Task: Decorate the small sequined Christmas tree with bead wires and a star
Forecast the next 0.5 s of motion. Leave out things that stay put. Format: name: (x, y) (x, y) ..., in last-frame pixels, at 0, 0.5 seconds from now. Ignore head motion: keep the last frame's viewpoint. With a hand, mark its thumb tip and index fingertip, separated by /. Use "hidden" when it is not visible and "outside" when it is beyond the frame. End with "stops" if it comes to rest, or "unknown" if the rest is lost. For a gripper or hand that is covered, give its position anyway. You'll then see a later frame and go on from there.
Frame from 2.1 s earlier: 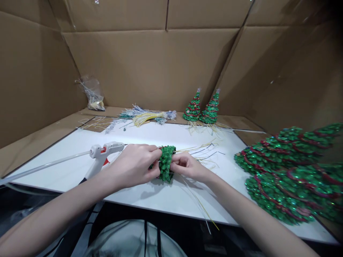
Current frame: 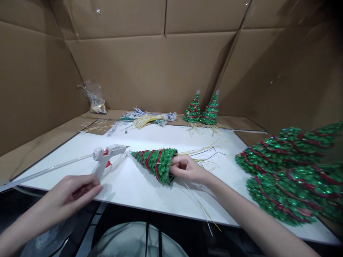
left hand: (102, 192)/(94, 200) (111, 169)/(108, 163)

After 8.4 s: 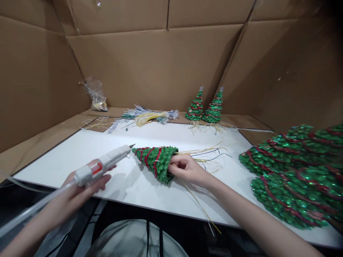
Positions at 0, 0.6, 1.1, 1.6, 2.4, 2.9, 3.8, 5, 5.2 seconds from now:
white hot glue gun: (99, 167) (104, 144) (98, 149) stops
left hand: (107, 176)/(110, 172) (113, 150)/(110, 149) (106, 155)/(104, 151) unknown
right hand: (165, 170)/(179, 173) (164, 169)/(172, 172) (165, 168)/(172, 172) (167, 168)/(172, 173) (167, 168)/(177, 171) (165, 166)/(171, 170) (166, 166)/(171, 168) (166, 166)/(174, 167) (167, 166)/(175, 167)

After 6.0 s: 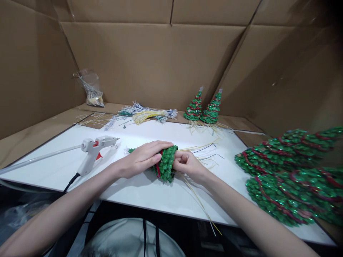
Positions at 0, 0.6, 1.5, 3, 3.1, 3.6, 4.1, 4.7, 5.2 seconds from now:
left hand: (164, 157)/(176, 148) (165, 160)/(176, 147) (167, 162)/(177, 147) (168, 161)/(173, 149) (168, 162)/(173, 148) (169, 161)/(176, 147) (172, 163)/(178, 147) (172, 163)/(180, 140) (169, 162)/(185, 141)
right hand: (168, 165)/(175, 167) (167, 165)/(172, 166) (174, 162)/(176, 166) (174, 161)/(178, 165) (174, 162)/(178, 165) (174, 162)/(177, 166) (174, 161)/(178, 166) (173, 160)/(180, 166) (174, 160)/(182, 164)

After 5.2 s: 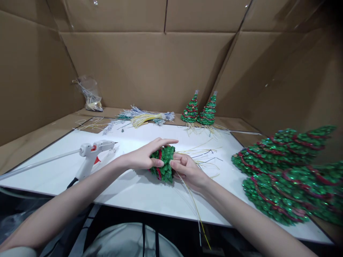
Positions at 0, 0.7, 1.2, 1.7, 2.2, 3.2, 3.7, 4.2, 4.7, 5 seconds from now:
small green sequined tree with star and wires: (161, 163) (158, 163) (158, 163) (158, 163) (169, 165) (191, 122) (221, 103) (238, 102) (228, 116) (227, 118)
left hand: (165, 164)/(180, 143) (160, 153)/(171, 143) (158, 178)/(165, 142) (151, 174)/(159, 140) (146, 155)/(170, 145) (180, 120)/(196, 110) (212, 96)/(232, 88) (231, 97)/(245, 94) (234, 108)/(235, 110) (236, 113)/(236, 112)

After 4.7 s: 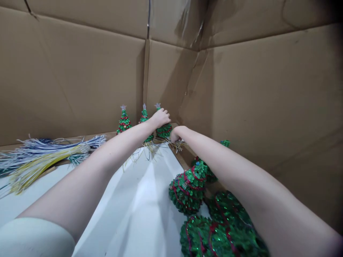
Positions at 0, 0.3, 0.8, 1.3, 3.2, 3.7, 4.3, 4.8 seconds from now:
green sequined tree without star: (188, 188) (188, 188) (188, 188) (188, 188) (53, 249) (55, 252) stops
left hand: (165, 121)/(167, 123) (168, 126)/(168, 124) (169, 126)/(176, 127) (158, 144)/(165, 137) (41, 147)/(45, 144) (59, 146)/(63, 143) (57, 149)/(60, 146) (51, 150)/(55, 147)

